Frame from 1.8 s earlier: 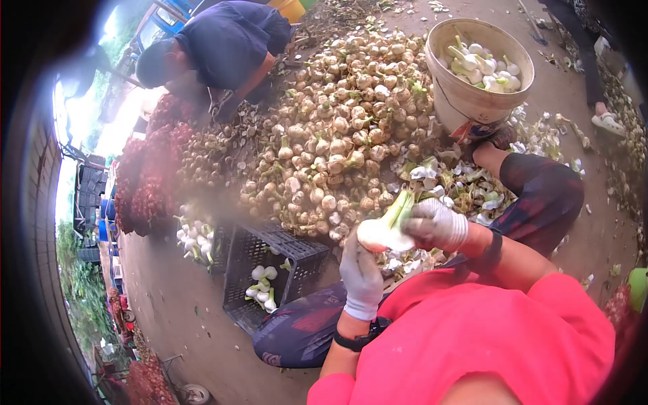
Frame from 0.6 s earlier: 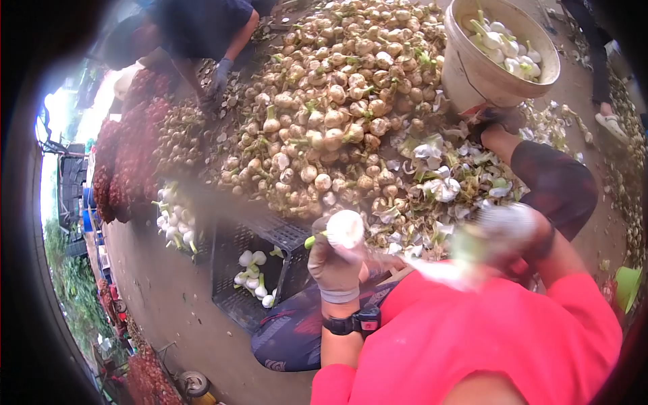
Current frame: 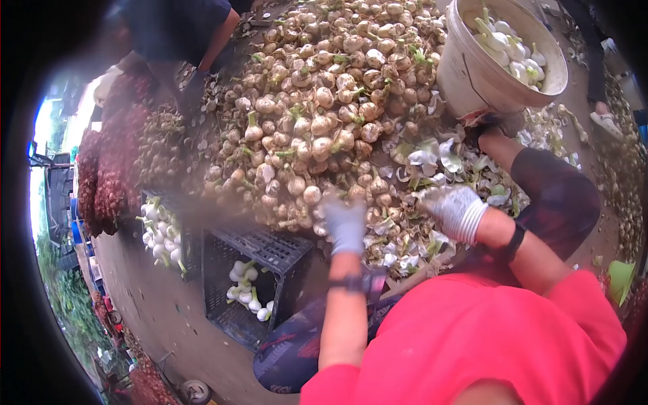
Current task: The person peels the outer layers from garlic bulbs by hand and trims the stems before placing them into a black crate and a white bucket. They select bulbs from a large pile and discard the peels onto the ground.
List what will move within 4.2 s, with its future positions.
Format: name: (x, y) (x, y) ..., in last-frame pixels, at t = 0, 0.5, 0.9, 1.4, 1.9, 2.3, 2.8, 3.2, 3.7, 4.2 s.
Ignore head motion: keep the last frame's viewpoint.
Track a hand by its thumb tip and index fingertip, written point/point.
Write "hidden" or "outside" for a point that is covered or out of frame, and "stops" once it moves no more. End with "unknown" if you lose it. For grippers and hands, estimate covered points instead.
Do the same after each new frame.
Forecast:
garlic bulb with green stem: (356, 193) (362, 202) (384, 278) (396, 297) (399, 287) (386, 287) (406, 262) (422, 296) (225, 285) (281, 240)
left hand: (353, 197)/(331, 190) (373, 208)/(351, 190) (394, 295)/(379, 261) (411, 309)/(391, 276) (389, 298)/(378, 249) (361, 284)/(402, 256) (406, 270)/(380, 246) (384, 307)/(391, 290) (217, 309)/(220, 297) (252, 263)/(263, 248)
right hand: (442, 217)/(426, 206) (398, 184)/(396, 191) (403, 265)/(407, 273) (411, 286)/(416, 291) (414, 272)/(412, 277) (413, 268)/(407, 270) (431, 264)/(427, 273) (437, 256)/(435, 247) (490, 215)/(487, 181) (378, 222)/(365, 212)

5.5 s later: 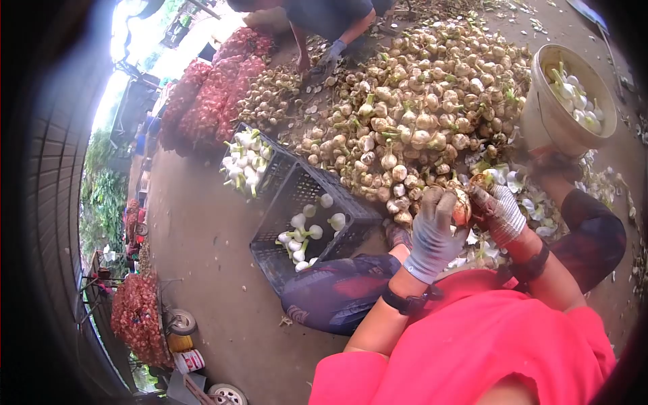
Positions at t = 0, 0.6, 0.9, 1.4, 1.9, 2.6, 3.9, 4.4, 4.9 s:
garlic bulb with green stem: (459, 209) (458, 210) (467, 218) (451, 198) (465, 237) hidden hidden hidden hidden
large garlic bulb with green stem: hidden hidden hidden hidden hidden (450, 183) (454, 237) (465, 233) (460, 238)
left hand: (462, 222)/(453, 194) (438, 210)/(434, 200) (442, 200)/(452, 206) (458, 209)/(458, 200) (438, 248)/(438, 250) (459, 211)/(455, 198) (459, 252)/(452, 211) (465, 242)/(465, 206) (462, 251)/(464, 210)
right hand: (475, 187)/(469, 200) (473, 223)/(462, 220) (517, 214)/(505, 203) (461, 216)/(468, 209) (473, 225)/(476, 223) (452, 187)/(451, 175) (469, 226)/(468, 240) (474, 216)/(475, 233) (479, 241)/(478, 237)

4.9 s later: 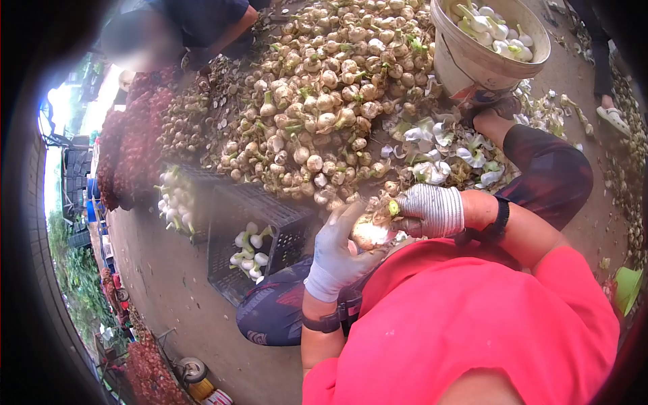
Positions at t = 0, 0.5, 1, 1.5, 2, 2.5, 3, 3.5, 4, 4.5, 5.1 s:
large garlic bulb with green stem: (371, 232) (359, 214) (369, 220) (364, 200) (345, 196) (390, 236) (311, 198) (308, 207) (219, 279) (232, 257) (242, 239)
left hand: (379, 244)/(364, 202) (369, 223)/(344, 192) (344, 199)/(375, 188) (341, 188)/(351, 187) (348, 185)/(351, 191) (383, 232)/(379, 232) (279, 203)/(294, 188) (285, 205)/(300, 200) (206, 276)/(201, 272) (252, 220)/(252, 221) (267, 256)/(267, 250)
right hand: (395, 229)/(395, 222) (383, 204)/(381, 214) (398, 216)/(393, 215) (396, 194)/(387, 192) (364, 202)/(364, 182) (377, 208)/(371, 205) (408, 190)/(385, 153) (366, 191)/(356, 177) (391, 191)/(382, 180) (369, 198)/(369, 191) (367, 201)/(364, 196)

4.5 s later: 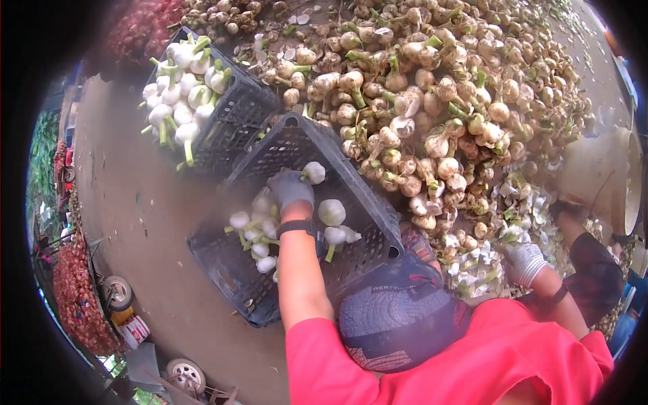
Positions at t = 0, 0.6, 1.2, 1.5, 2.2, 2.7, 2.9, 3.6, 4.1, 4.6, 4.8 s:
large garlic bulb with green stem: (265, 247) (265, 200) (265, 200) (265, 200) (265, 200) hidden hidden hidden hidden hidden hidden
loose garlic peel: hidden (310, 252) (311, 227) (286, 372) hidden hidden hidden hidden hidden hidden hidden
small garlic bulb with green stem: hidden hidden hidden hidden hidden (532, 232) (569, 259) (574, 325) (570, 301) (578, 303) (568, 271)
left hand: (299, 182)/(294, 181) (314, 253)/(311, 240) (306, 221)/(307, 220) (272, 390)/(266, 377) outside (535, 248)/(526, 242) (569, 268)/(569, 249) (580, 332)/(577, 315) (566, 304)/(571, 294) (583, 301)/(583, 289) (567, 273)/(570, 264)
right hand: (507, 263)/(503, 252) (500, 262)/(493, 251) (499, 266)/(493, 255) (500, 264)/(494, 252) (512, 243)/(505, 224) (527, 250)/(531, 225) (593, 272)/(596, 242) (576, 323)/(569, 320) (563, 326)/(562, 317) (567, 340)/(563, 333) (581, 311)/(579, 295)

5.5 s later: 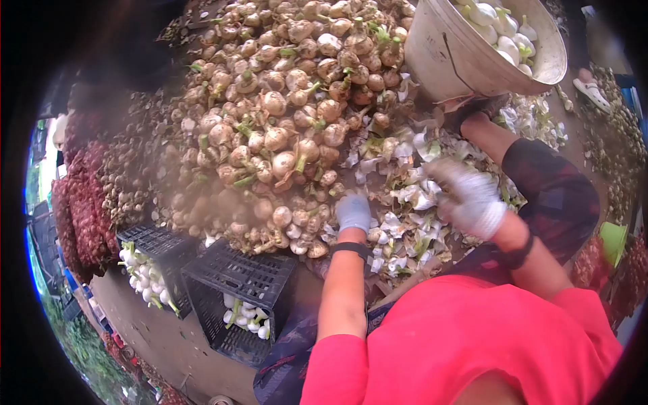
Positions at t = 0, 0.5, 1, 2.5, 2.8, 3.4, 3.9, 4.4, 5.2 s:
small garlic bulb with green stem: hidden hidden (361, 298) (364, 315) (363, 301) (314, 335) hidden hidden hidden
left hand: (363, 209)/(356, 195) (336, 253)/(339, 253) (373, 295)/(343, 265) (341, 319)/(348, 312) (374, 308)/(367, 308) (289, 349)/(295, 332) (339, 274)/(329, 256) (352, 199)/(350, 194) (409, 337)/(403, 345)
right hand: (445, 197)/(429, 169) (377, 231)/(364, 227) (378, 281)/(357, 266) (429, 262)/(428, 242) (383, 300)/(385, 287) (490, 360)/(492, 347) (466, 214)/(461, 147) (389, 215)/(377, 190) (412, 336)/(407, 336)

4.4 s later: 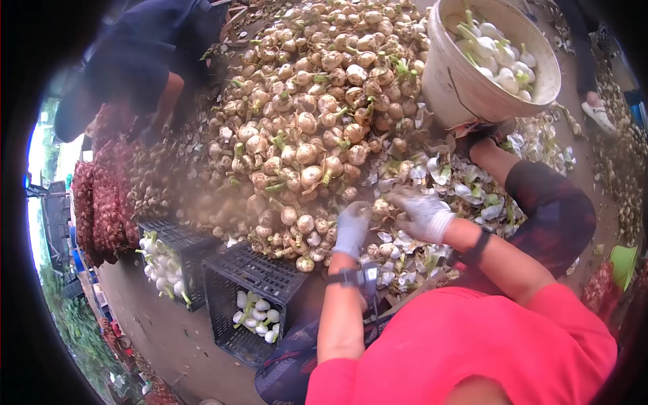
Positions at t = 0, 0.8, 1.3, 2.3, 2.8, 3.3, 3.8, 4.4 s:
small garlic bulb with green stem: hidden (400, 330) (388, 309) (359, 289) (339, 293) (365, 313) (372, 351) (378, 348)
small garlic bulb with green stem: hidden hidden hidden hidden hidden (369, 294) (385, 332) (404, 339)
left hand: (369, 210)/(368, 206) (409, 323)/(401, 319) (367, 305)/(366, 293) (372, 292)/(355, 281) (311, 282)/(324, 289) (379, 298)/(360, 279) (396, 339)/(377, 319) (405, 355)/(404, 342)
right hand: (399, 221)/(390, 199) (410, 313)/(406, 318) (408, 310)/(395, 308) (372, 289)/(374, 277) (361, 232)/(352, 230) (382, 272)/(369, 268) (402, 327)/(394, 332) (424, 345)/(427, 348)

